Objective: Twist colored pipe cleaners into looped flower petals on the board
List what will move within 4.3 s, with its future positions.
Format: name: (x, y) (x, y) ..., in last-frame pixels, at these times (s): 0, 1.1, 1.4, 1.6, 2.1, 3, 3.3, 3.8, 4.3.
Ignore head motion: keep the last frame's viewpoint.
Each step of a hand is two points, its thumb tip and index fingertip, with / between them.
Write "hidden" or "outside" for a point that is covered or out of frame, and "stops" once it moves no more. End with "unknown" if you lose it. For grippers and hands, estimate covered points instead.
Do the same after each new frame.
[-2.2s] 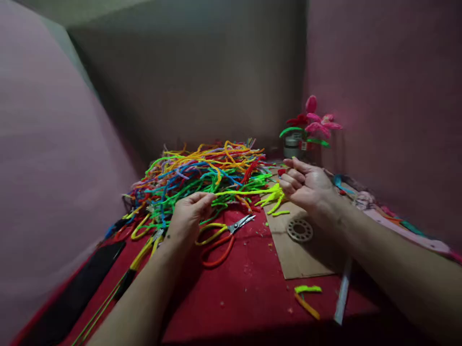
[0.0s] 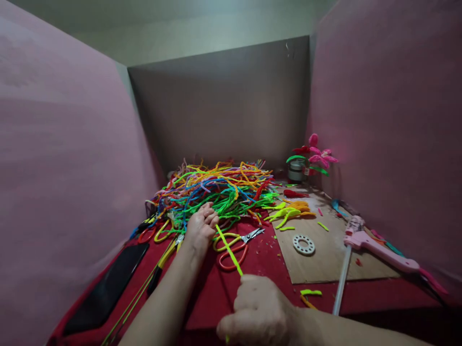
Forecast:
long neon yellow pipe cleaner: (237, 265) (251, 205) (259, 202) (259, 201) (255, 205) (262, 243) (264, 241) (267, 240) (267, 234)
left hand: (211, 206)/(209, 204) (204, 201)/(202, 200) (206, 202)/(205, 200) (206, 202)/(206, 201) (223, 203)/(221, 200) (252, 216)/(254, 216) (259, 218)/(260, 228) (254, 226)/(256, 229) (243, 241)/(240, 241)
right hand: (231, 335)/(226, 341) (291, 179)/(291, 174) (281, 196)/(278, 188) (277, 201)/(277, 189) (264, 201)/(264, 200) (260, 218)/(254, 208) (258, 223)/(250, 212) (254, 226)/(258, 230) (261, 221)/(258, 221)

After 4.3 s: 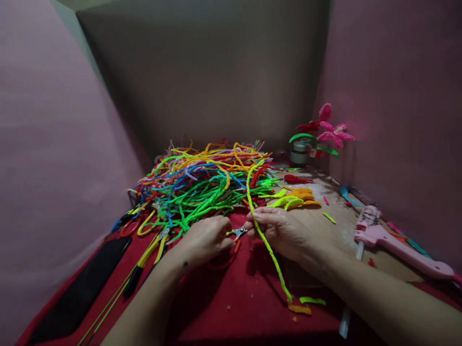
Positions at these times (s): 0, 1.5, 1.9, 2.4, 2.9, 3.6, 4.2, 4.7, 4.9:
long neon yellow pipe cleaner: (261, 234) (269, 195) (272, 194) (275, 194) (273, 193) (271, 197) (270, 199) (263, 204) (262, 203)
scissors with red and yellow handles: (234, 237) (241, 219) (242, 223) (242, 222) (243, 224) (242, 222) (233, 217) (240, 233) (238, 240)
left hand: (234, 238)/(231, 237) (232, 225)/(244, 205) (231, 230)/(245, 207) (227, 230)/(240, 205) (231, 232)/(245, 210) (229, 230)/(239, 209) (227, 221)/(233, 211) (240, 234)/(245, 218) (251, 234)/(256, 205)
right hand: (254, 218)/(251, 217) (260, 210)/(258, 209) (258, 212)/(256, 211) (259, 213)/(255, 208) (258, 212)/(257, 211) (275, 190)/(271, 192) (277, 191)/(275, 193) (277, 191)/(276, 194) (274, 194)/(273, 196)

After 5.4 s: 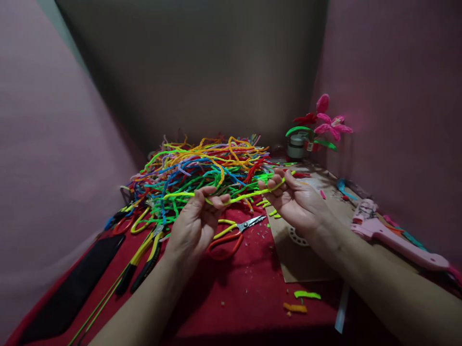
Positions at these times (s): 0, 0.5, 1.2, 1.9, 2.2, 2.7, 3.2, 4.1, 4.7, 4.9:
long neon yellow pipe cleaner: (237, 199) (231, 207) (232, 225) (234, 206) (233, 247) (239, 259) (233, 214) (242, 199) (225, 202) (224, 200)
left hand: (200, 191)/(212, 192) (174, 187)/(180, 182) (178, 188)/(184, 181) (178, 183)/(184, 181) (202, 190)/(205, 184) (243, 209)/(249, 203) (207, 186)/(210, 190) (208, 189)/(217, 187) (236, 206)/(235, 212) (237, 205)/(236, 211)
right hand: (282, 171)/(281, 172) (284, 172)/(289, 189) (280, 177)/(272, 176) (292, 164)/(287, 174) (261, 194)/(252, 192) (245, 212)/(249, 228) (239, 221)/(244, 239) (245, 215)/(249, 228) (248, 222)/(243, 227) (245, 226)/(246, 227)

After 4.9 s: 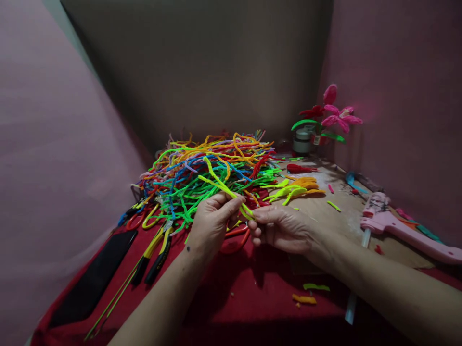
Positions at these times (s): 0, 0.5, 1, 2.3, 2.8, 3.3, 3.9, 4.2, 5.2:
long neon yellow pipe cleaner: (231, 194) (231, 192) (230, 193) (234, 194) (241, 205) (245, 201) (251, 197) (250, 199) (264, 231)
left hand: (244, 199)/(243, 205) (244, 198)/(242, 207) (243, 196)/(237, 202) (247, 200)/(243, 207) (243, 197)/(239, 200) (246, 198)/(242, 199) (253, 205)/(252, 204) (254, 207)/(252, 205) (254, 230)/(251, 236)
right hand: (253, 218)/(253, 220) (248, 222)/(250, 224) (249, 217)/(253, 224) (249, 223)/(251, 229) (246, 223)/(251, 232) (249, 216)/(252, 222) (253, 212)/(258, 215) (255, 215)/(258, 216) (257, 229)/(257, 232)

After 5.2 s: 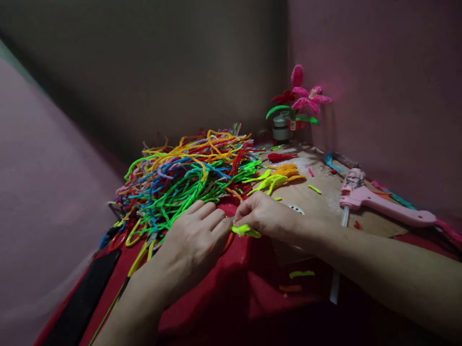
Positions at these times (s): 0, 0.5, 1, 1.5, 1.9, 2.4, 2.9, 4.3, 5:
long neon yellow pipe cleaner: (243, 230) (231, 209) (225, 220) (227, 210) (232, 209) (230, 220) (235, 226) (234, 219) (233, 220)
left hand: (231, 231)/(230, 238) (233, 208)/(224, 216) (229, 216)/(229, 222) (227, 207)/(225, 213) (232, 214)/(229, 225) (232, 221)/(227, 230) (232, 219)/(227, 230) (229, 206)/(224, 210) (230, 207)/(226, 215)
right hand: (236, 230)/(236, 232) (238, 208)/(236, 218) (230, 220)/(232, 225) (226, 215)/(233, 222) (237, 215)/(233, 224) (232, 213)/(224, 212) (234, 225)/(244, 231) (230, 223)/(234, 233) (231, 227)/(236, 235)

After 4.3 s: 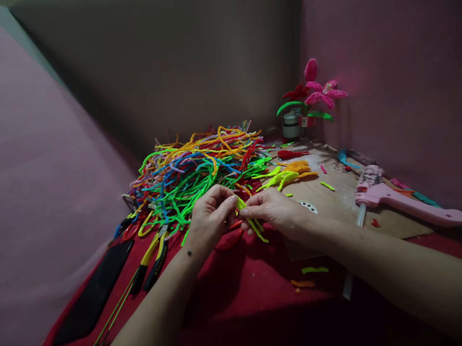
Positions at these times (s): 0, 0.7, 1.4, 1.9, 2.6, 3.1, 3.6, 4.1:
long neon yellow pipe cleaner: (245, 210) (243, 212) (243, 211) (253, 195) stops
left hand: (240, 197)/(235, 202) (240, 199)/(236, 208) (241, 197)/(236, 206) (244, 202)/(245, 189) (250, 211)/(254, 210) (252, 210)/(255, 209) (255, 216)/(261, 215) (251, 214)/(259, 211)
right hand: (240, 215)/(245, 225) (241, 219)/(247, 228) (240, 217)/(248, 227) (248, 194)/(250, 197) (247, 195)/(251, 198) (249, 196)/(250, 199) (251, 201)/(259, 204) (249, 202)/(258, 205)

